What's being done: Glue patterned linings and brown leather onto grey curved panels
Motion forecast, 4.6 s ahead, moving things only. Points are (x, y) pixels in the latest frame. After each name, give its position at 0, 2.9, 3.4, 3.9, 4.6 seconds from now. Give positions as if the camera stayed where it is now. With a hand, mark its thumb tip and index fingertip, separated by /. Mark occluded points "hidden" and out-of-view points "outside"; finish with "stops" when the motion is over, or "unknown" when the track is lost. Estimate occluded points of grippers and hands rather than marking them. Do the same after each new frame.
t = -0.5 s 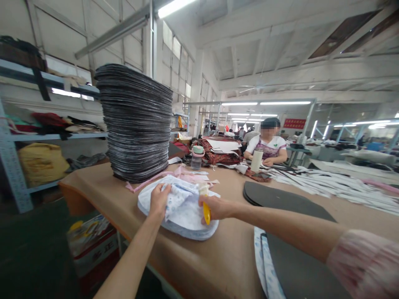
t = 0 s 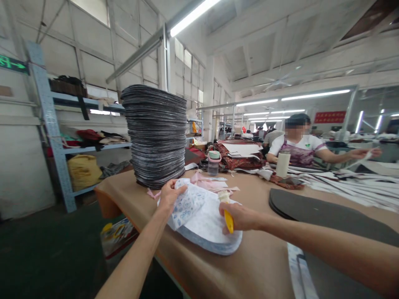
blue-patterned white lining sheet: (192, 208) hidden hidden hidden outside
right hand: (227, 232)/(224, 218) outside unknown

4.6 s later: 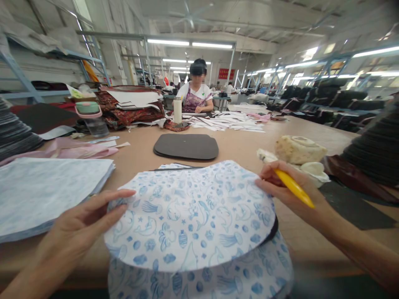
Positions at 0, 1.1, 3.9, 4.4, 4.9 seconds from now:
yellow-handled glue brush: (286, 179) (282, 189) (283, 195) (291, 207) (302, 225)
blue-patterned white lining sheet: (192, 216) (204, 209) (216, 213) (215, 214) (207, 214)
left hand: (127, 204)/(125, 193) (144, 220)/(147, 207) (144, 234)/(154, 216) (142, 232)/(154, 216) (156, 255)/(176, 234)
right hand: (257, 181)/(263, 177) (261, 199)/(263, 187) (264, 206)/(261, 190) unknown

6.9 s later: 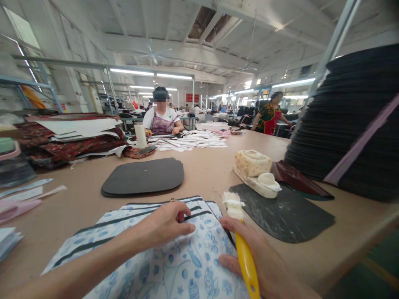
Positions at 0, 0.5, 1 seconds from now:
blue-patterned white lining sheet: (171, 266) (176, 258) (176, 252)
left hand: (195, 229)/(191, 222) (199, 220)/(196, 213) (206, 209)/(200, 211)

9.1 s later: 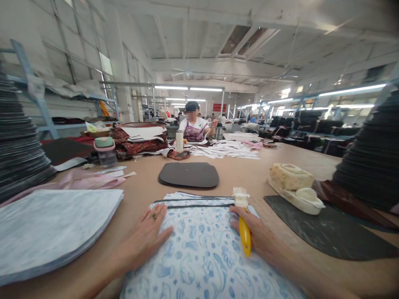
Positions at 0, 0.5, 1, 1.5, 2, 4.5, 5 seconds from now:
yellow-handled glue brush: (243, 223) (234, 246) (217, 233) (258, 228) (244, 230) hidden (278, 229)
blue-patterned white lining sheet: (196, 245) (201, 258) (200, 250) (208, 247) (201, 248) (203, 229) (204, 232)
left hand: (170, 224)/(166, 206) (193, 276)/(191, 233) (202, 288)/(200, 235) (226, 296)/(219, 239) outside/(167, 263) (158, 262)/(167, 239) (152, 211)/(161, 215)
right hand: (233, 219)/(228, 212) (218, 260)/(212, 236) (205, 240)/(201, 223) (244, 232)/(237, 218) (234, 229)/(227, 220) unknown

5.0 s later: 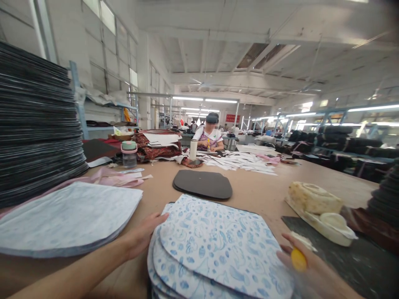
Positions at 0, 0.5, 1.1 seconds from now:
yellow-handled glue brush: (300, 254) (292, 253) (305, 253)
blue-patterned white lining sheet: (218, 243) (222, 240) (224, 228)
stack of lined grey panels: (215, 253) (220, 249) (226, 232)
left hand: (172, 213)/(177, 218) (190, 224)/(187, 208) (187, 233)/(167, 197)
right hand: (277, 250)/(279, 236) (272, 248)/(275, 235) (286, 244)/(279, 233)

